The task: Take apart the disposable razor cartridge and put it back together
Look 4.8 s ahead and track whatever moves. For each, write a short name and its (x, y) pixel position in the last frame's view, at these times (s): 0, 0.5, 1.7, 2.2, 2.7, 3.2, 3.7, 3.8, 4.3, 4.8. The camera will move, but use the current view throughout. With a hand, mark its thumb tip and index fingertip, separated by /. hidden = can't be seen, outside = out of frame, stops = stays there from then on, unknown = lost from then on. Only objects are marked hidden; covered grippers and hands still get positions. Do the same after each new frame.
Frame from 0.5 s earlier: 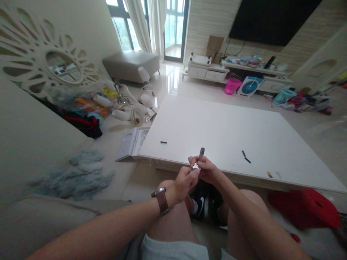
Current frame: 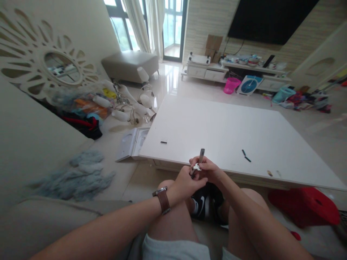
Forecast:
silver and black razor handle: (195, 170) (195, 173) (190, 173) (192, 171) (193, 173) (192, 174) (191, 176) (191, 176) (194, 178) (194, 172)
left hand: (208, 179)/(196, 177) (203, 183)/(197, 180) (203, 183)/(197, 179) (206, 182)/(195, 179) (206, 182)/(196, 179) (205, 184)/(197, 180) (202, 184)/(197, 180) (202, 184)/(198, 181) (200, 183)/(201, 182) (204, 179)/(198, 183)
right hand: (198, 166)/(192, 168) (198, 170)/(191, 172) (192, 169)/(185, 168) (196, 167)/(188, 168) (198, 167)/(189, 169) (196, 171)/(191, 171) (194, 174)/(192, 174) (195, 175)/(192, 174) (195, 178)/(192, 173) (199, 170)/(194, 164)

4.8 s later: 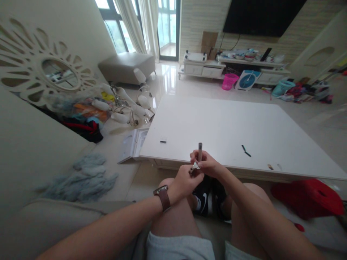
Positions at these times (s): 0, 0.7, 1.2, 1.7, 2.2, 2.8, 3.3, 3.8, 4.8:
silver and black razor handle: (194, 169) (198, 170) (199, 175) (199, 176) (200, 177) (200, 177) (201, 178) stops
translucent pen with dark tip: (200, 153) (201, 149) (201, 151) (201, 152) (201, 152) (201, 151) (201, 152) (201, 152) (185, 160)
left hand: (203, 175)/(197, 179) (200, 173)/(201, 180) (205, 177)/(201, 185) (205, 178)/(201, 186) (206, 178)/(201, 186) (206, 179)/(200, 187) stops
right hand: (197, 167)/(193, 161) (199, 150)/(195, 154) (198, 150)/(195, 155) (198, 150)/(194, 155) (198, 151)/(195, 155) (197, 150)/(194, 155) (198, 151)/(194, 155) (197, 150)/(194, 155) (187, 164)/(187, 162)

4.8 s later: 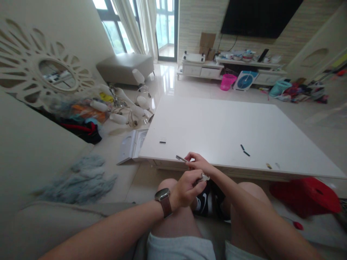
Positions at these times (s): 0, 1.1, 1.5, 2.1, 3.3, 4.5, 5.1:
silver and black razor handle: (201, 180) (199, 168) (194, 160) (194, 158) (191, 155) (171, 125) (185, 147)
translucent pen with dark tip: (185, 160) (185, 143) (175, 140) (173, 142) stops
black razor cartridge with green strip: (163, 142) (163, 142) (163, 142) (163, 142) (168, 139) (187, 140) (195, 139)
left hand: (207, 181)/(201, 188) (204, 169)/(197, 176) (199, 160)/(197, 167) (199, 158)/(194, 168) (194, 153)/(194, 163) (177, 116)/(179, 132) (185, 142)/(190, 155)
right hand: (186, 164)/(186, 162) (183, 144)/(184, 143) (175, 135)/(176, 135) (169, 139)/(169, 140) (169, 139)/(168, 140) (188, 140)/(191, 140) (197, 138)/(200, 138)

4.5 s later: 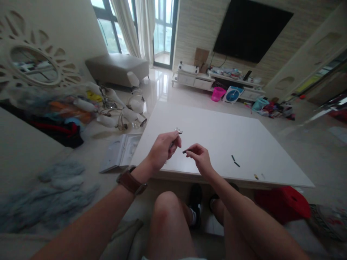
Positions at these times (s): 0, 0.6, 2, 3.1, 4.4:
silver and black razor handle: (175, 138) (185, 160) (185, 162) (187, 160) (189, 161)
black razor cartridge with green strip: (185, 152) (195, 151) (186, 152) stops
left hand: (182, 131)/(183, 146) (186, 155)/(190, 168) (186, 154)/(186, 170) (187, 155)/(188, 170) (191, 159)/(191, 171)
right hand: (187, 152)/(189, 151) (196, 150)/(199, 150) (192, 154)/(188, 153) (192, 154)/(189, 155) (194, 153)/(191, 156)

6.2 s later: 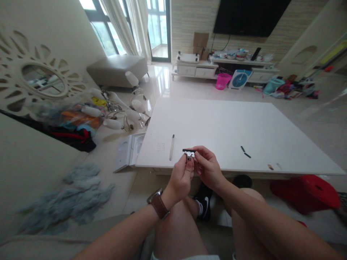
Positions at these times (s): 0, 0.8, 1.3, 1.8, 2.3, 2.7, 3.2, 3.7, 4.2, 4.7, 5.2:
black razor cartridge with green strip: (189, 150) (189, 151) (188, 150) (189, 150) (193, 154) (196, 152) (197, 146) (196, 149) (193, 150) (193, 153) (193, 154)
left hand: (193, 160)/(195, 165) (192, 159)/(193, 168) (194, 159)/(194, 167) (195, 159)/(192, 165) (198, 166)/(190, 171) (198, 166)/(198, 169) (197, 157)/(198, 161) (194, 159)/(195, 156) (197, 158)/(195, 160) stops
right hand: (194, 153)/(189, 151) (194, 153)/(189, 152) (193, 153)/(190, 152) (197, 150)/(191, 149) (190, 161)/(188, 149) (192, 157)/(193, 147) (193, 154)/(194, 144) (193, 151)/(192, 149) (189, 153)/(189, 150) (188, 156)/(189, 153) (188, 156)/(189, 155)

